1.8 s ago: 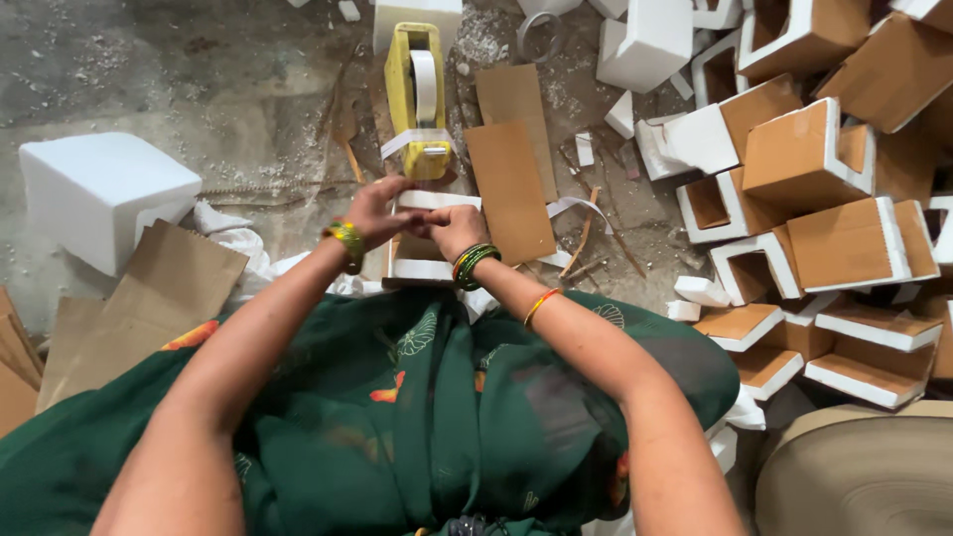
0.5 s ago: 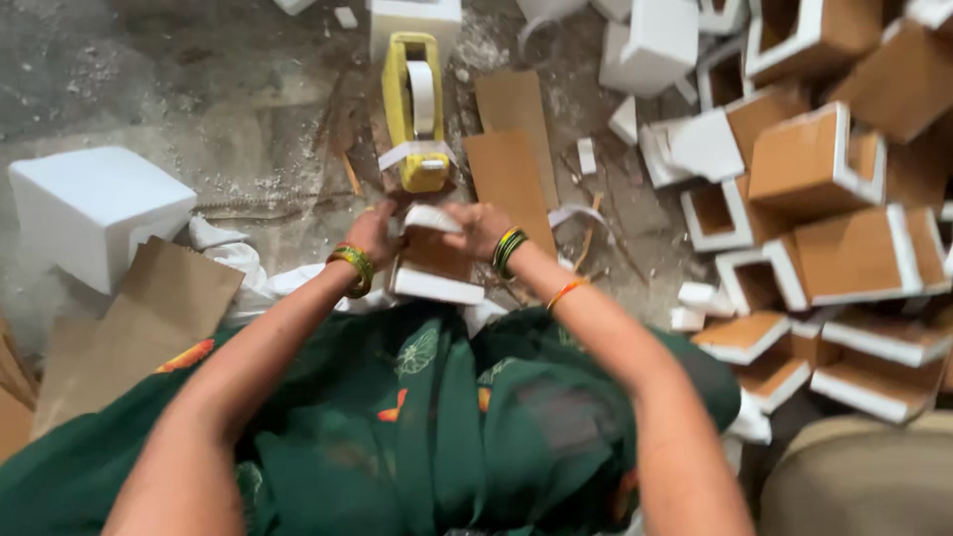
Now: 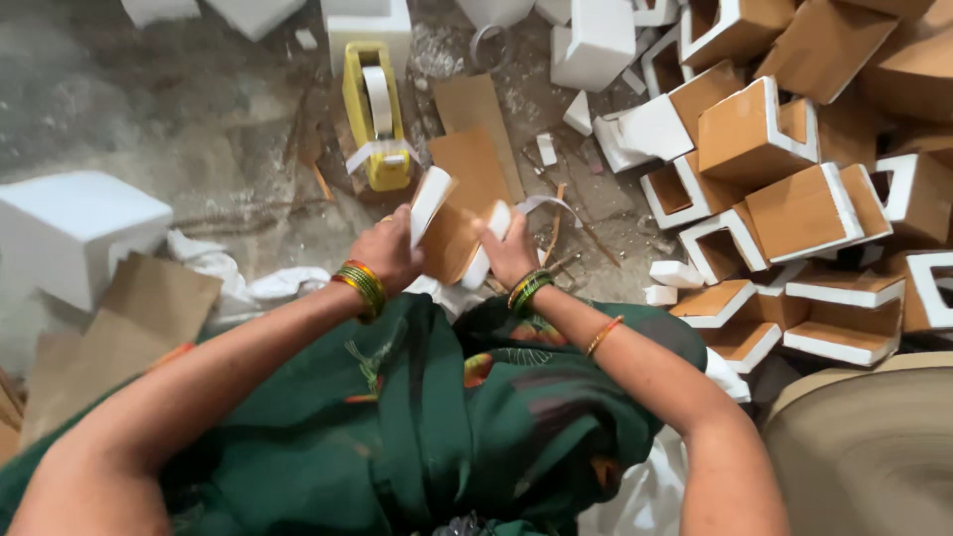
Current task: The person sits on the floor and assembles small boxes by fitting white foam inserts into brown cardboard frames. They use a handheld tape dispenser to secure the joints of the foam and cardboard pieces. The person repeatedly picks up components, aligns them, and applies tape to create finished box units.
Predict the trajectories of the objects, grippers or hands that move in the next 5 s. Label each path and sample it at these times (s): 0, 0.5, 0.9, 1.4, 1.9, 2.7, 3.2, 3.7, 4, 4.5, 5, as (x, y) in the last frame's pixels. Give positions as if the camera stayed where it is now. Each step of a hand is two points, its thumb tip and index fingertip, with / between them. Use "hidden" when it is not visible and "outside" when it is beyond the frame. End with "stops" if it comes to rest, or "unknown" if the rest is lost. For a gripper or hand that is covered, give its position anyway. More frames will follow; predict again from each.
U-shaped cardboard and white foam box: (453, 235) (441, 252) (414, 266) (390, 249) (394, 247) (382, 242) (394, 250) (391, 253) (403, 247) stops
left hand: (425, 249)/(406, 215) (402, 245)/(388, 179) (393, 239)/(395, 209) (362, 197)/(369, 196) (377, 216)/(385, 195) (375, 216)/(378, 198) (396, 231)/(377, 192) (401, 231)/(377, 198) (404, 227)/(382, 191) (387, 232)/(385, 191) (374, 223)/(373, 196)
right hand: (474, 227)/(510, 206) (462, 196)/(442, 201) (419, 238)/(423, 197) (389, 225)/(397, 204) (420, 196)/(406, 209) (409, 214)/(407, 206) (415, 241)/(418, 235) (391, 198)/(395, 196) (420, 219)/(418, 208) (431, 222)/(423, 194) (401, 150)/(401, 145)

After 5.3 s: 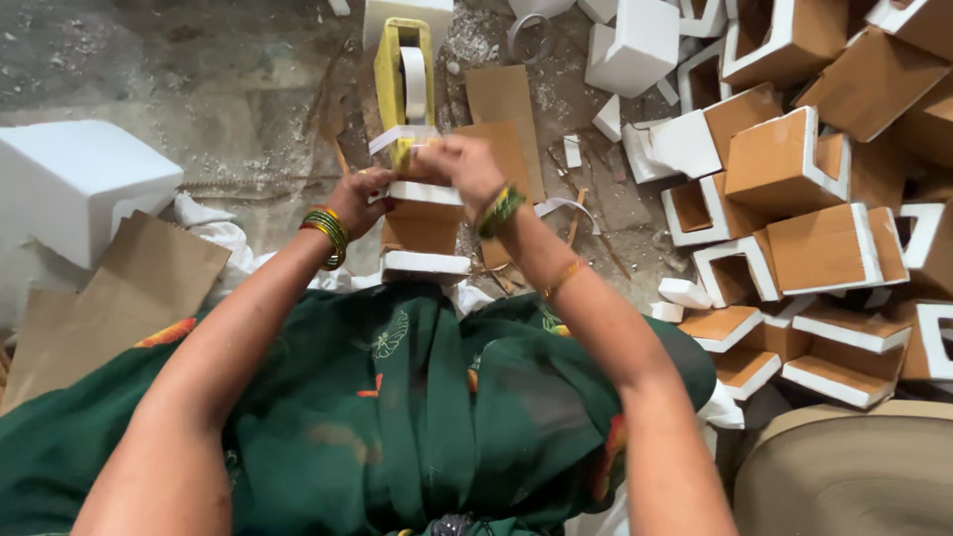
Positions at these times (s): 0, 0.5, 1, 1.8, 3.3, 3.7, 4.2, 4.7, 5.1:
U-shaped cardboard and white foam box: (424, 231) (428, 231) (431, 235) (438, 244) (416, 230) (407, 217) (417, 217) (435, 254) (435, 263)
left hand: (394, 204)/(398, 177) (413, 207)/(408, 180) (417, 211)/(414, 182) (420, 222)/(417, 191) (399, 250)/(360, 234) (401, 242)/(387, 242) (393, 252)/(368, 221) (401, 288)/(366, 247) (397, 290)/(364, 242)
right hand: (423, 160)/(419, 162) (417, 225)/(419, 221) (415, 155)/(421, 169) (409, 192)/(412, 174) (411, 305)/(409, 299) (415, 287)/(415, 287) (497, 161)/(463, 164) (450, 171)/(441, 184) (421, 155)/(414, 168)

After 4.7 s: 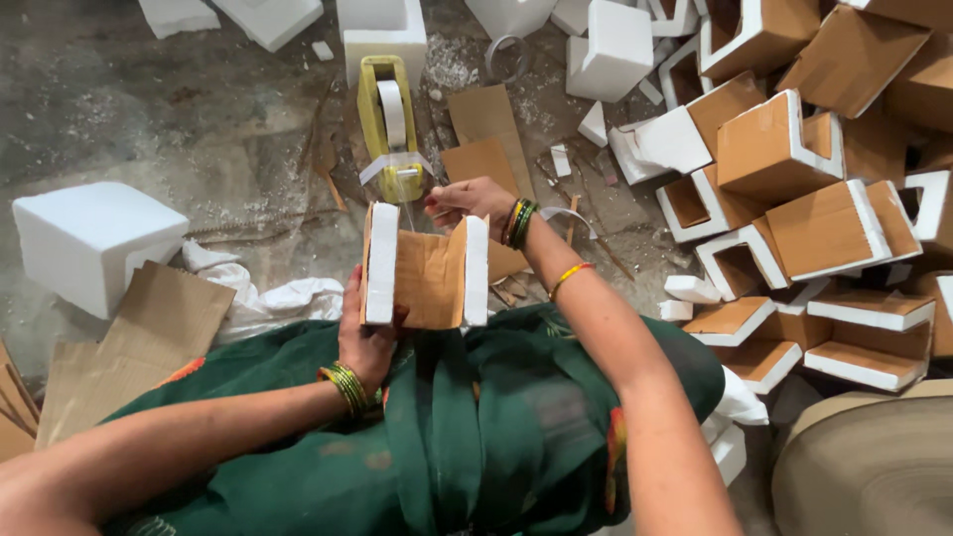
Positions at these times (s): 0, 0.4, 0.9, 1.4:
U-shaped cardboard and white foam box: (426, 272) (426, 280) (417, 285) (426, 361)
left hand: (394, 307)/(359, 270) (389, 309)/(356, 264) (383, 304)/(355, 263) (389, 325)/(429, 345)
right hand: (437, 192)/(430, 205) (407, 178)/(402, 191) (396, 200)/(391, 205) (453, 307)/(444, 299)

